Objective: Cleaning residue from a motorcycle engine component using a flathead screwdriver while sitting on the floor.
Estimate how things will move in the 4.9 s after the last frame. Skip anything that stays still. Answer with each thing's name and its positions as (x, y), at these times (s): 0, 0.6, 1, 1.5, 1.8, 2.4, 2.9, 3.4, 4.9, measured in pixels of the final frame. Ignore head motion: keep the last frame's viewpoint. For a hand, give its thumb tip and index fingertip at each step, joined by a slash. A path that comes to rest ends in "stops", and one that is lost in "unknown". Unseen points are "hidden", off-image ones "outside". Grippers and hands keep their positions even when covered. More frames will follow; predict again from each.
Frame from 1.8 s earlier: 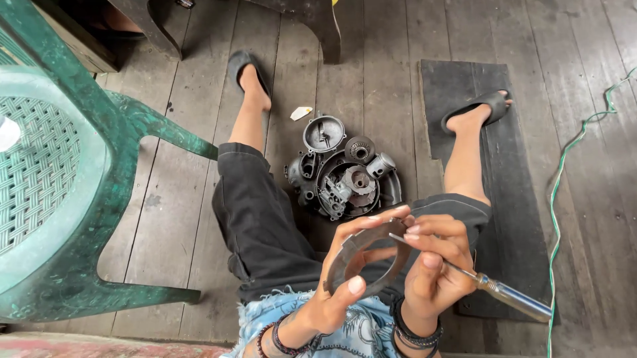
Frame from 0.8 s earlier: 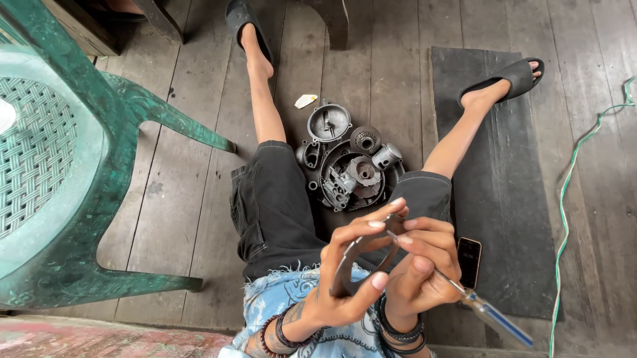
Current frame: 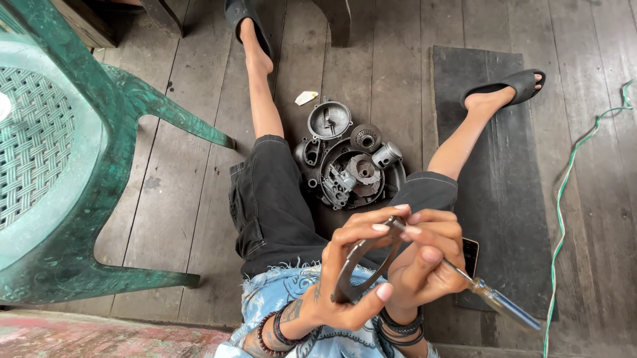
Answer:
toothed metal clutch plate ring: (368, 261) (365, 266) (361, 261) (364, 264) (366, 267) (372, 278) (373, 268) (381, 263) (381, 270)
blue-handled flathead screwdriver: (470, 281) (469, 287) (467, 282) (463, 284) (466, 289) (476, 288) (483, 277) (498, 274) (491, 289)
left hand: (386, 284)/(383, 228) (382, 293)/(381, 235) (381, 287)/(379, 230) (379, 289)/(385, 237) (384, 292)/(386, 239) (388, 301)/(396, 254) (389, 292)/(397, 248) (401, 293)/(403, 251) (397, 297)/(407, 246)
right hand: (429, 244)/(409, 234) (428, 249)/(408, 240) (421, 252)/(400, 244) (427, 256)/(413, 247) (427, 258)/(414, 247) (442, 264)/(422, 253) (440, 261)/(420, 250) (450, 263)/(423, 254) (447, 263)/(430, 254)

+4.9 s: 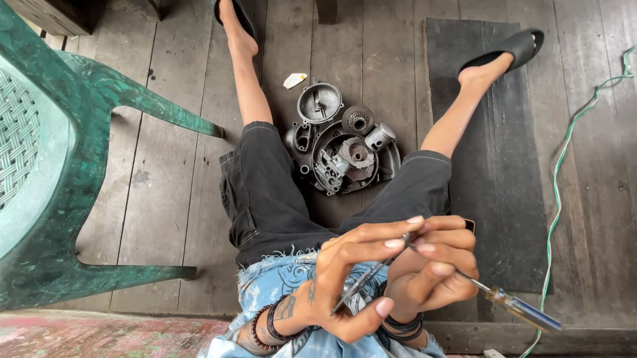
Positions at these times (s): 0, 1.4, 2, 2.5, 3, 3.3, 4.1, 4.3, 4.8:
toothed metal clutch plate ring: (371, 272) (367, 269) (366, 263) (378, 257) (385, 252) (384, 259) (374, 259) (371, 260) (387, 280)
blue-handled flathead screwdriver: (486, 288) (473, 287) (470, 286) (473, 273) (481, 273) (490, 281) (468, 280) (475, 279) (486, 300)
left hand: (388, 300)/(397, 248) (382, 300)/(387, 237) (381, 295)/(387, 229) (400, 289)/(406, 228) (404, 291)/(405, 226) (403, 291)/(411, 232) (390, 288)/(398, 226) (385, 287)/(396, 228) (407, 303)/(415, 250)
right hand: (441, 262)/(423, 252) (430, 249)/(415, 238) (424, 252)/(406, 242) (419, 247)/(400, 237) (439, 252)/(426, 239) (445, 259)/(430, 246) (412, 246)/(399, 240) (420, 252)/(407, 249) (441, 269)/(426, 256)

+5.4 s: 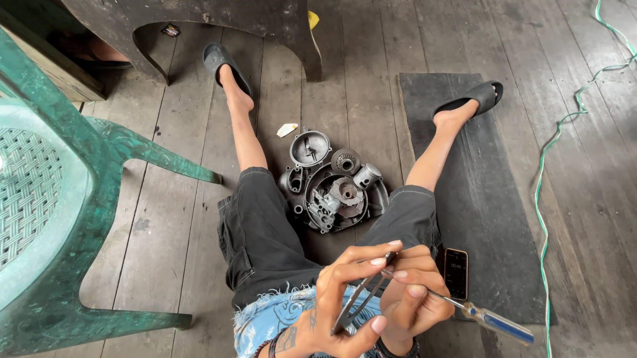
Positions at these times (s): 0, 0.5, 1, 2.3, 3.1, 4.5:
toothed metal clutch plate ring: (362, 294) (363, 295) (365, 293) (366, 299) (360, 292) (369, 274)
blue-handled flathead screwdriver: (458, 305) (455, 299) (453, 304) (461, 307) (456, 306) (461, 276)
left hand: (381, 317)/(383, 262) (382, 320)/(383, 265) (383, 317)/(384, 262) (385, 324)/(387, 274) (378, 318)/(379, 261) (392, 304)/(387, 246)
right hand: (414, 283)/(398, 278) (414, 283)/(397, 279) (411, 286)/(395, 281) (424, 285)/(406, 279) (412, 285)/(397, 276) (421, 260)/(408, 252)

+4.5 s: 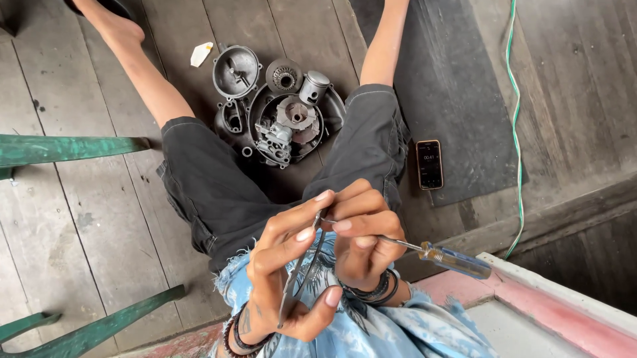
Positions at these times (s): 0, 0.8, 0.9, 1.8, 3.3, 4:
toothed metal clutch plate ring: (302, 268) (300, 271) (299, 271) (296, 268) (300, 282) (301, 279)
left hand: (339, 286)/(312, 233) (335, 293)/(307, 237) (338, 291)/(308, 237) (332, 290)/(300, 236) (336, 299)/(312, 255) (337, 297)/(310, 254)
right hand: (359, 237)/(342, 229) (358, 239)/(338, 237) (358, 238)/(342, 232) (357, 236)/(334, 234) (340, 247)/(325, 255) (359, 255)/(337, 255)

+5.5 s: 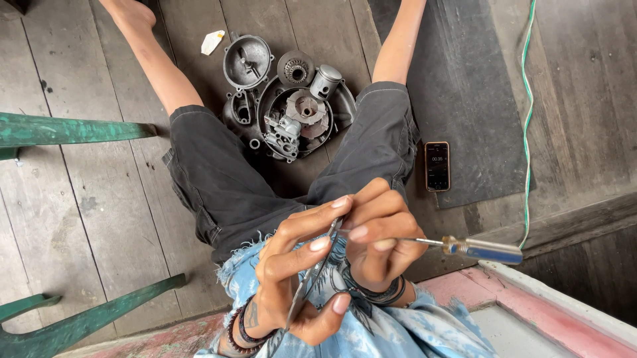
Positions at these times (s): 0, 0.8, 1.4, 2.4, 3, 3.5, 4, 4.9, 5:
toothed metal clutch plate ring: (314, 272) (313, 271) (311, 268) (307, 277) (301, 278) (304, 279) (296, 283) (314, 274) (315, 274)
blue-handled flathead screwdriver: (432, 243) (433, 238) (433, 236) (429, 246) (420, 250) (422, 251) (410, 252) (426, 250) (425, 248)
left hand: (348, 291)/(326, 247) (347, 292)/(321, 244) (345, 288)/(320, 237) (339, 293)/(319, 238) (330, 296)/(312, 237) (335, 297)/(317, 235) (327, 299)/(312, 243) (342, 292)/(327, 237) (344, 292)/(330, 237)
right hand: (377, 239)/(358, 236) (376, 235)/(356, 231) (373, 230)/(354, 227) (370, 235)/(354, 235) (360, 234)/(342, 232) (362, 231)/(344, 223) (347, 235)/(332, 229) (367, 234)/(349, 232) (369, 232)/(351, 228)

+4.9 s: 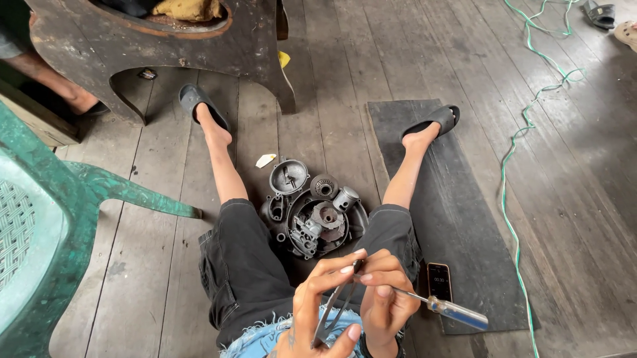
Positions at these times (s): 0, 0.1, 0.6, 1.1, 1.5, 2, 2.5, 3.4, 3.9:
toothed metal clutch plate ring: (337, 303) (337, 304) (335, 303) (334, 304) (332, 306) (334, 303) (321, 297) (326, 298) (327, 298)
blue-handled flathead screwdriver: (423, 300) (422, 299) (419, 301) (421, 299) (421, 304) (421, 300) (424, 244) (406, 221) (410, 239)
left hand: (357, 325)/(351, 271) (359, 326)/(353, 272) (356, 327)/(348, 269) (354, 329)/(345, 271) (351, 330)/(344, 273) (353, 328)/(344, 271) (338, 316)/(329, 264) (342, 317)/(336, 266) (342, 319)/(336, 266)
right hand: (377, 284)/(363, 283) (379, 283)/(365, 280) (373, 284)/(358, 285) (374, 281)/(360, 278) (369, 286)/(356, 287) (371, 279)/(360, 274) (416, 217)/(408, 208) (406, 215)/(404, 214) (408, 233)/(403, 227)

